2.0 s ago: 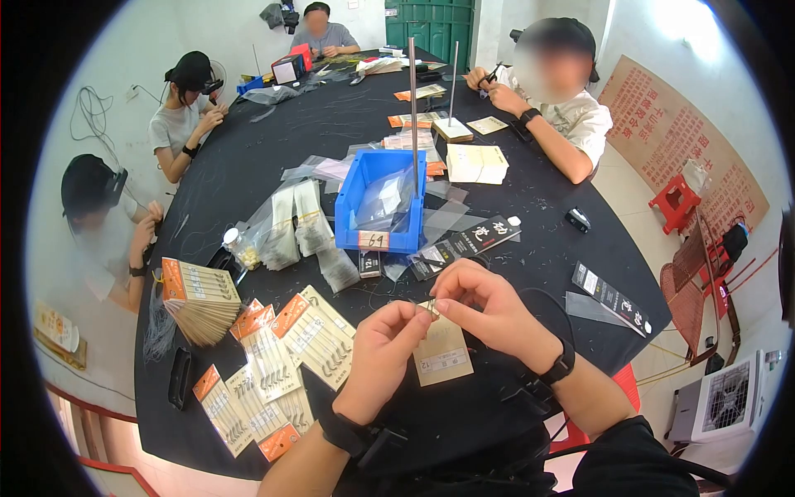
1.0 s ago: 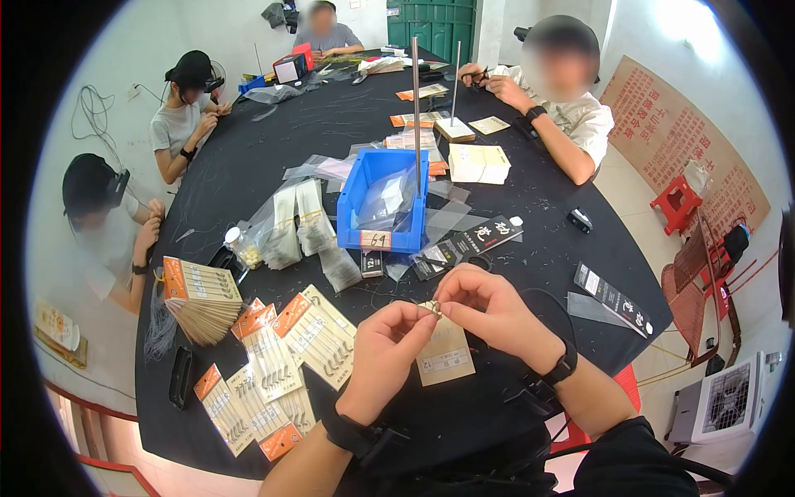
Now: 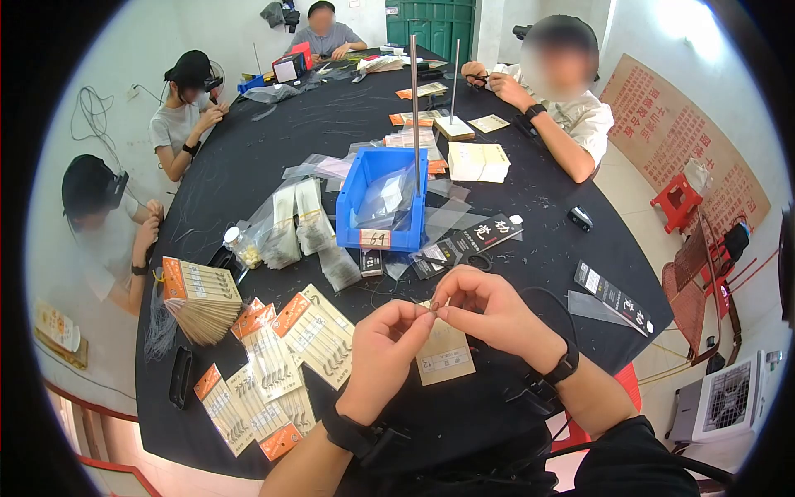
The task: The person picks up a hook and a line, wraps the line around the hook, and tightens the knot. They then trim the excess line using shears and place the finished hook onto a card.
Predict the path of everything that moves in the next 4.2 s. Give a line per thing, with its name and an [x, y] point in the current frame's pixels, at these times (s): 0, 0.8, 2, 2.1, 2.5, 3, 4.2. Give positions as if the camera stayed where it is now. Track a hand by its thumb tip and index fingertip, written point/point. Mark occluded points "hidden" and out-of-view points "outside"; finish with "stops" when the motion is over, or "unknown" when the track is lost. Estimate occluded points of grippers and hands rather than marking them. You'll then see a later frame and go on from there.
small fishing hook with line: [435, 311] [436, 310] [442, 316] [441, 316] [443, 320] [447, 324] [451, 333]
left hand: [429, 317]/[431, 317] [429, 317]/[429, 319] [438, 320]/[440, 327] [438, 320]/[440, 327] [438, 326]/[445, 329] [442, 331]/[447, 334] [443, 342]/[448, 346]
right hand: [443, 315]/[441, 309] [444, 313]/[449, 312] [451, 306]/[453, 301] [451, 306]/[452, 302] [454, 308]/[453, 304] [453, 320]/[447, 309] [460, 327]/[458, 327]

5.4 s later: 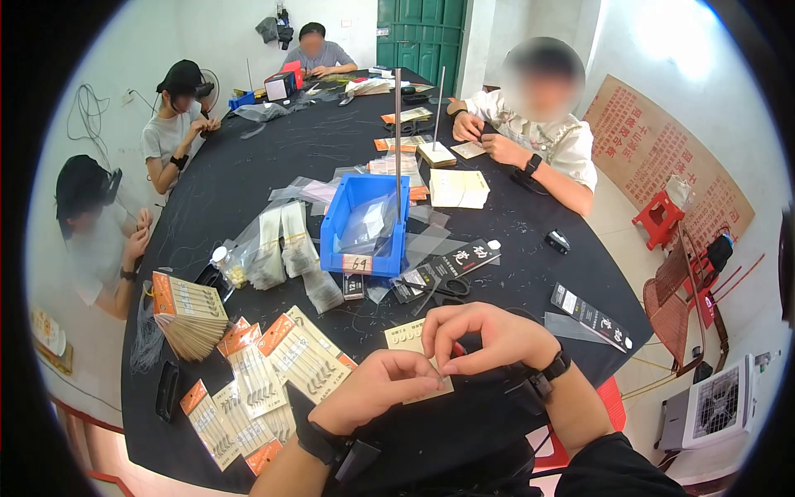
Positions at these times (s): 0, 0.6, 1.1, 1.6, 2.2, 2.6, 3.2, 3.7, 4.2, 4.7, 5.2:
small fishing hook with line: [442, 375] [443, 379] [436, 372] [436, 367] [432, 362] [431, 357] [430, 356] [431, 356] [422, 352] [417, 351] [417, 340]
left hand: [436, 382]/[438, 387] [436, 383]/[438, 389] [434, 381]/[432, 388] [429, 371]/[431, 377] [429, 365]/[427, 371] [425, 362]/[422, 364] [425, 361]/[424, 363] [423, 361]/[419, 365] [418, 359]/[414, 365] [412, 358]/[408, 361] [413, 345]/[410, 352]
right hand: [450, 374]/[450, 370] [451, 378]/[450, 373] [449, 370]/[447, 365] [444, 361]/[443, 353] [441, 361]/[438, 352] [439, 356]/[437, 345] [436, 357]/[441, 345] [437, 359]/[436, 346] [435, 353]/[431, 345] [431, 348]/[428, 343] [428, 332]/[425, 327]

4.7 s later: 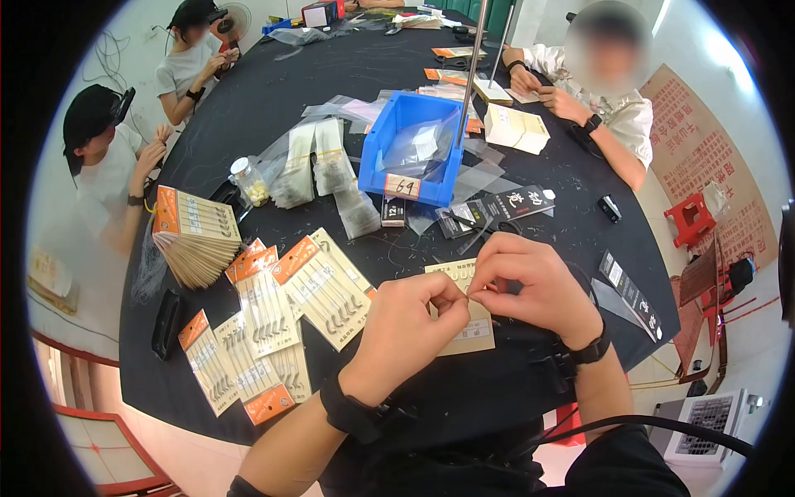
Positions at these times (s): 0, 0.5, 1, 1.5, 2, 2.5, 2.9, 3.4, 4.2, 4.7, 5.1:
small fishing hook with line: [467, 297] [476, 283] [479, 291] [482, 293] [485, 295] [488, 303] [486, 300] [474, 281] [469, 279] [453, 265] [434, 253]
red-handled pliers: [499, 296] [499, 296] [499, 296] [499, 296] [499, 296] [499, 296] [499, 296] [499, 293] [470, 294] [535, 204] [490, 233]
left hand: [461, 304]/[454, 308] [470, 289]/[465, 297] [477, 294]/[471, 301] [473, 297]/[471, 307] [481, 297]/[475, 306] [478, 305]/[473, 313] [478, 307]/[471, 315] [464, 291]/[459, 300] [461, 282]/[456, 295] [446, 269]/[446, 277] [433, 261]/[431, 267]
right hand: [484, 296]/[483, 288] [489, 275]/[485, 269] [490, 283]/[488, 280] [495, 285]/[493, 279] [497, 291]/[501, 280] [498, 296]/[507, 290] [536, 242]/[535, 228] [507, 302]/[516, 287] [459, 338]/[479, 322] [542, 244]/[541, 259] [514, 260]/[494, 264]

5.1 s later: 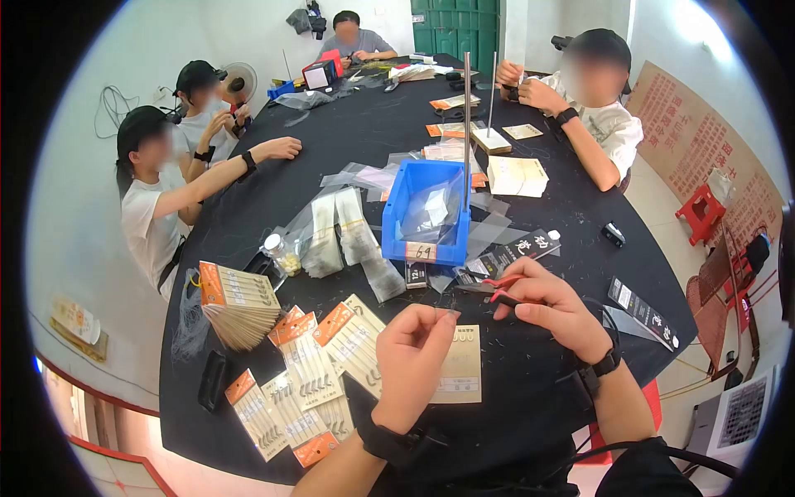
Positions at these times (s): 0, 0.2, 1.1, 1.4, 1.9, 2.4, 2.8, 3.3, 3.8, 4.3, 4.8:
red-handled pliers: [497, 290] [496, 290] [494, 308] [494, 309] [494, 310] [495, 310] [495, 309] [496, 317] [498, 324] stops
right hand: [518, 311]/[502, 315] [520, 308]/[505, 314] [506, 337]/[513, 325] [507, 336]/[513, 326] [508, 336]/[515, 325] [509, 334]/[514, 323] [510, 331]/[514, 320] [517, 336]/[523, 338] [518, 325]/[553, 342] [524, 320]/[558, 341] [525, 317]/[559, 339]

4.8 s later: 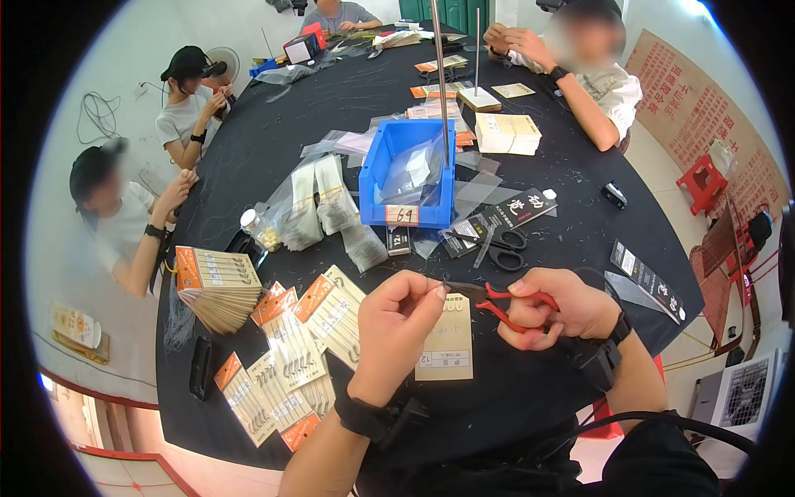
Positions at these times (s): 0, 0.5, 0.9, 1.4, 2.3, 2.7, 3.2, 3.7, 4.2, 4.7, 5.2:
small fishing hook with line: [443, 285] [445, 284] [444, 285] [444, 284] [432, 275] [429, 275] [423, 273] [424, 273] [432, 276] [457, 292] [478, 314]
red-handled pliers: [489, 297] [490, 297] [490, 297] [488, 295] [478, 276] [472, 275] [466, 278] [466, 275] [478, 262] [491, 264] [494, 270]
left hand: [440, 290]/[439, 295] [441, 290]/[440, 296] [441, 292]/[436, 298] [438, 291]/[435, 298] [429, 283]/[428, 291] [427, 280]/[426, 291] [422, 278]/[422, 287] [423, 278]/[422, 289] [431, 282]/[432, 288] [455, 296]/[449, 305] [469, 311]/[463, 320]
right hand: [516, 284]/[557, 310] [518, 281]/[558, 306] [519, 279]/[558, 304] [515, 278]/[557, 302] [491, 310]/[493, 312] [490, 297]/[493, 309] [482, 307]/[501, 319] [483, 303]/[488, 301] [498, 283]/[495, 291] [502, 286]/[510, 281] [493, 300]/[497, 268]

